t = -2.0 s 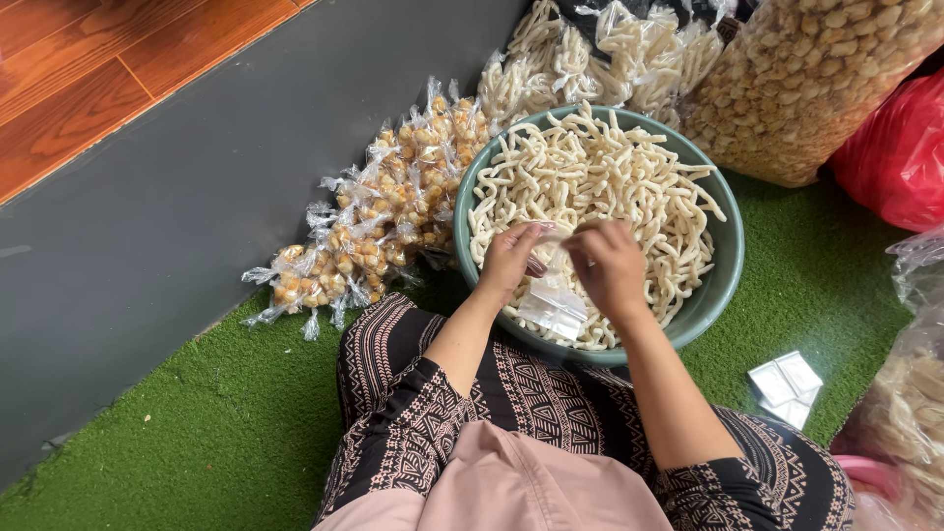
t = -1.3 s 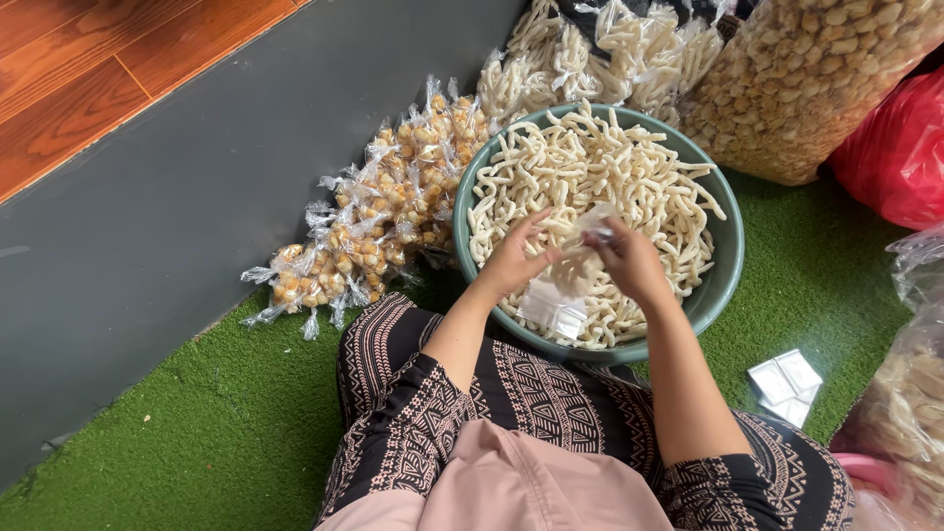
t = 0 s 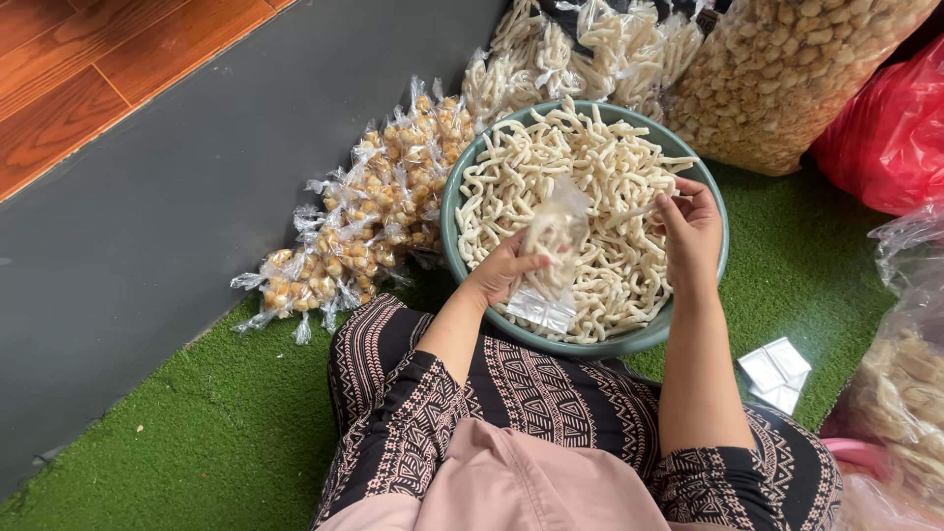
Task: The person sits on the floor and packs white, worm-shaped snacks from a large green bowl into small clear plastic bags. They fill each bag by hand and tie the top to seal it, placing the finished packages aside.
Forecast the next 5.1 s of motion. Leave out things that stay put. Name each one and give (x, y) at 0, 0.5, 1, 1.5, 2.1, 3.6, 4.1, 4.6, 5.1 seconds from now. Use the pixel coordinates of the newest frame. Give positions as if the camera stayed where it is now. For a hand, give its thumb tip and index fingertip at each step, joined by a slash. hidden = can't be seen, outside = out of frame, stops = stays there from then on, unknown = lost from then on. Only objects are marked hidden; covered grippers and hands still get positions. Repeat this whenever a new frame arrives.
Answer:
small clear bag of white snacks: (553, 240) (566, 252) (543, 278) (538, 284) (536, 284) (532, 281) (536, 291) (533, 293) (529, 283)
white worm-shaped snack: (639, 214) (605, 213) hidden hidden hidden hidden hidden hidden hidden
white worm-shaped snack: hidden hidden hidden hidden hidden (585, 209) (554, 254) hidden hidden
left hand: (547, 261)/(555, 232) (555, 276)/(561, 244) (557, 260)/(556, 228) (548, 243)/(549, 235) (540, 240)/(546, 232) (534, 233)/(538, 232) (551, 250)/(553, 249) (546, 242)/(548, 242) (536, 230)/(540, 230)
right hand: (662, 195)/(669, 185) (617, 211)/(620, 208) (574, 233)/(578, 228) (569, 256)/(568, 247) (613, 225)/(609, 223) (591, 234)/(598, 203) (557, 256)/(559, 249) (539, 258)/(547, 249) (618, 204)/(614, 198)

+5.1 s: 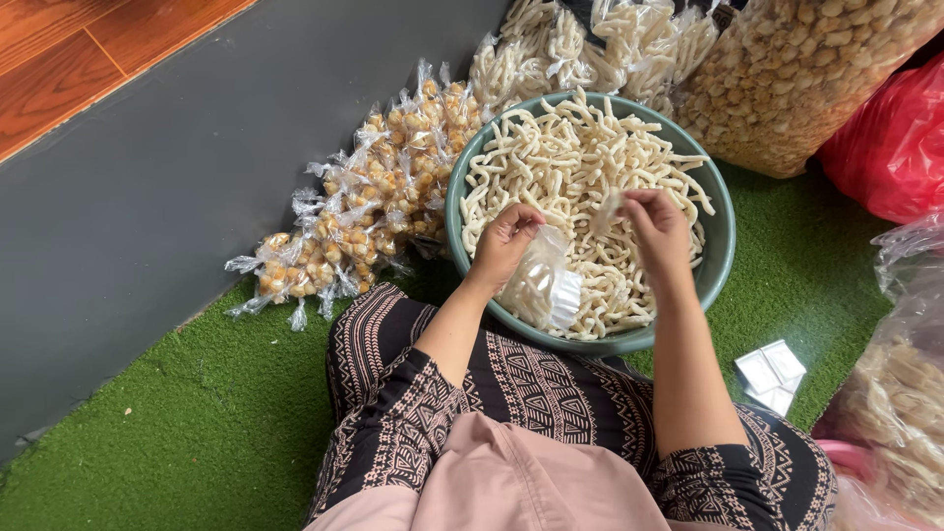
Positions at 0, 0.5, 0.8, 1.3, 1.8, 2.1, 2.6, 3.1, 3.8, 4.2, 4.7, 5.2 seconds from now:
small clear bag of white snacks: (531, 277) (547, 265) (558, 261) (565, 264) (546, 268) (546, 269) (545, 270) (541, 268) (546, 270) (537, 284) (533, 289) (558, 272)
left hand: (540, 224)/(544, 223) (548, 230)/(550, 217) (568, 253)/(580, 253) (571, 274)/(574, 263) (560, 269)/(551, 241) (565, 262)/(550, 228) (547, 237)/(550, 204) (545, 228)/(549, 228) (551, 233)/(558, 233) (551, 240)/(558, 238) (548, 236)/(555, 237) (577, 278)/(575, 272)
right hand: (624, 200)/(620, 194) (550, 250)/(543, 249) (566, 240)/(558, 225) (630, 199)/(610, 203) (637, 259)/(628, 239) (623, 266)/(617, 249) (597, 241)/(591, 235) (608, 250)/(607, 243) (588, 222)/(586, 224) (557, 277)/(560, 242) (552, 270)/(546, 263) (588, 226)/(580, 218)

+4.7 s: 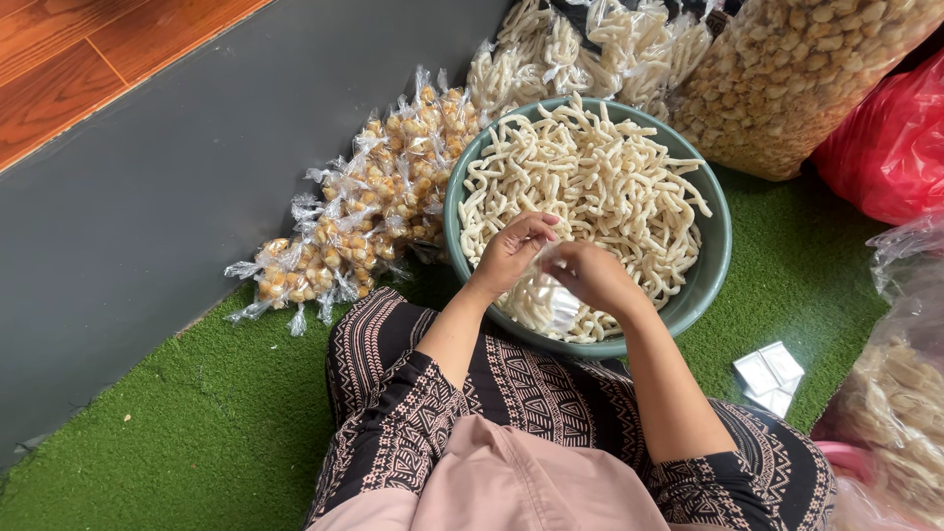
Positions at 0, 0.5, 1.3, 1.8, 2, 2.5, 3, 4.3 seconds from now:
small clear bag of white snacks: (531, 292) (556, 275) (567, 264) (535, 191) (498, 161) (548, 245) (558, 280) (551, 249)
left hand: (546, 240)/(552, 241) (575, 282)/(573, 276) (585, 283)/(575, 237) (536, 218)/(564, 214) (508, 214)/(528, 194) (545, 236)/(559, 225) (555, 252)/(555, 240) (555, 247)/(539, 226)
right hand: (550, 274)/(544, 266) (585, 230)/(578, 222) (602, 213)/(592, 225) (539, 256)/(533, 258) (519, 267)/(519, 260) (556, 243)/(551, 239) (562, 234)/(563, 235) (560, 240)/(559, 232)

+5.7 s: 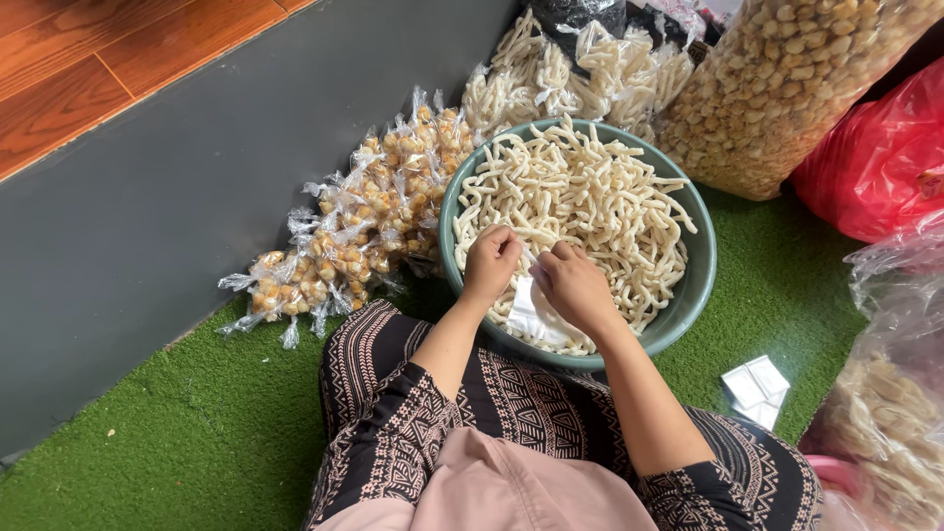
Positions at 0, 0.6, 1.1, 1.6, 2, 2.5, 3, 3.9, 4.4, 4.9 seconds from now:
small clear bag of white snacks: (549, 295) (594, 362) (565, 64) stops
stack of empty clear plastic bags: (537, 313) (537, 313) (537, 313) (550, 316) (540, 314) (555, 266) (541, 249) (486, 236) stops
small clear plastic bag: hidden hidden hidden hidden hidden hidden (561, 238) (591, 220) (562, 256) (548, 281)
left hand: (517, 243)/(515, 248) (538, 306)/(539, 272) (525, 310)/(541, 282) (531, 304)/(542, 278) (539, 288)/(537, 256) (537, 270)/(535, 241) (514, 228)/(517, 232) (552, 254)/(543, 236) (544, 253)/(544, 257) (552, 255)/(562, 259)
right hand: (536, 271)/(545, 271) (596, 319)/(588, 319) (595, 236)/(593, 206) (582, 251)/(584, 231) (551, 297)/(553, 272) (576, 250)/(576, 252) (577, 235)/(561, 245) (604, 220)/(576, 238) (604, 220)/(608, 209) (551, 259)/(545, 248)

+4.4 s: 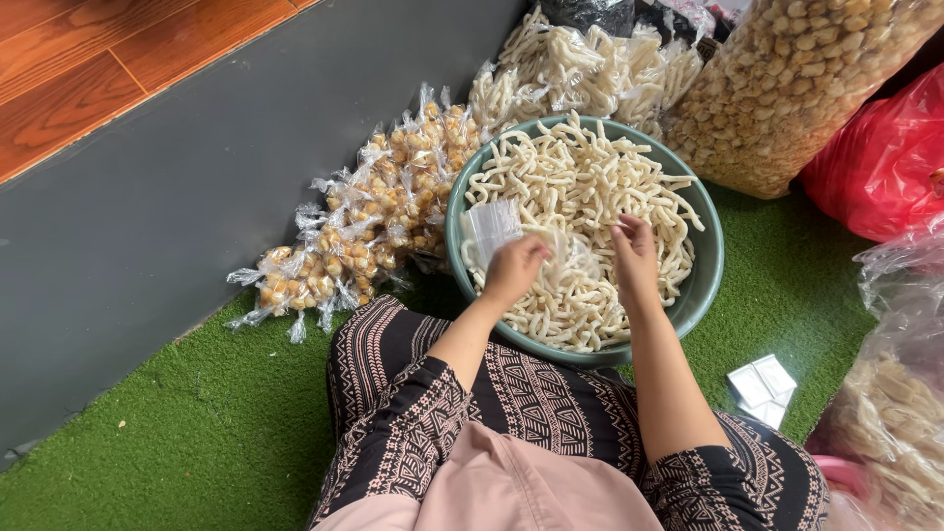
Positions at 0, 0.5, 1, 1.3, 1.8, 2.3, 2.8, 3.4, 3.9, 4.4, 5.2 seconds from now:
small clear plastic bag: (568, 254) (554, 278) (586, 274) (583, 280) (556, 257) (556, 265) (553, 269) (557, 273) (551, 282) (553, 289) (573, 260)
left hand: (550, 250)/(549, 254) (558, 252)/(568, 256) (578, 279)/(579, 276) (579, 288)/(574, 293) (552, 247)/(551, 259) (549, 248)/(554, 253) (556, 251)/(544, 263) (564, 268)/(557, 269) (567, 270)/(568, 264) (562, 279)/(571, 274) (566, 273)/(557, 261)
right hand: (610, 218)/(614, 206) (556, 256)/(551, 245) (603, 230)/(597, 222) (593, 231)/(586, 224) (571, 241)/(578, 217) (555, 252)/(558, 247) (561, 252)/(567, 251) (566, 262)/(556, 222) (561, 253)/(563, 229) (549, 260)/(562, 270) (587, 245)/(596, 235)

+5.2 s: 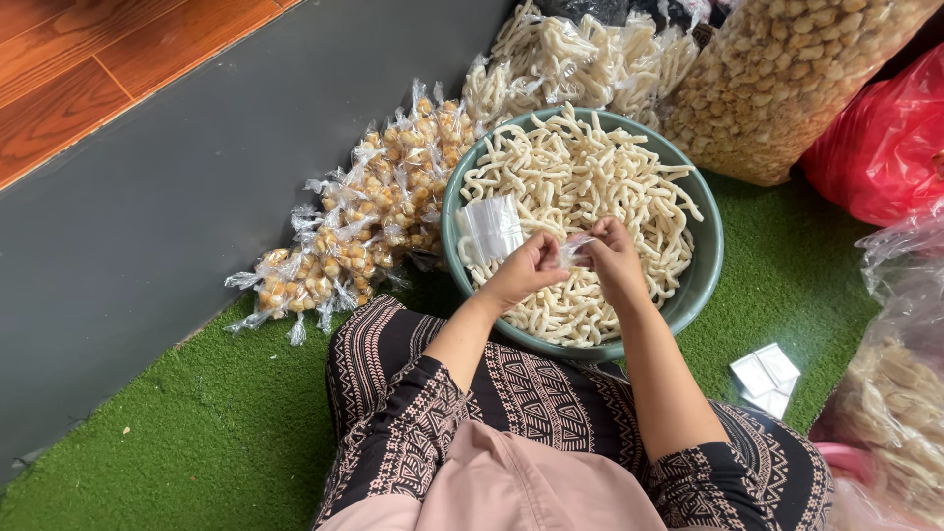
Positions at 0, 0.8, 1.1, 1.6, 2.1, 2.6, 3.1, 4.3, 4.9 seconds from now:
small clear plastic bag: (572, 254) (531, 246) (515, 224) (510, 227) (511, 226) (549, 261) (556, 249) (554, 258) (552, 256)
white worm-shaped snack: hidden hidden hidden (584, 243) (568, 234) (554, 247) hidden hidden hidden
left hand: (565, 267)/(556, 255) (517, 238)/(517, 222) (498, 230)/(506, 207) (497, 227)/(507, 215) (501, 225)/(508, 210) (553, 251)/(547, 238) (549, 264)/(561, 258) (532, 243)/(546, 238) (532, 240)/(545, 234)
right hand: (586, 238)/(594, 228) (543, 267)/(547, 242) (555, 285)/(539, 267) (605, 255)/(599, 252) (614, 253)/(603, 245) (563, 252)/(569, 247) (572, 250)/(569, 257) (611, 309)/(609, 286) (632, 224)/(622, 225)

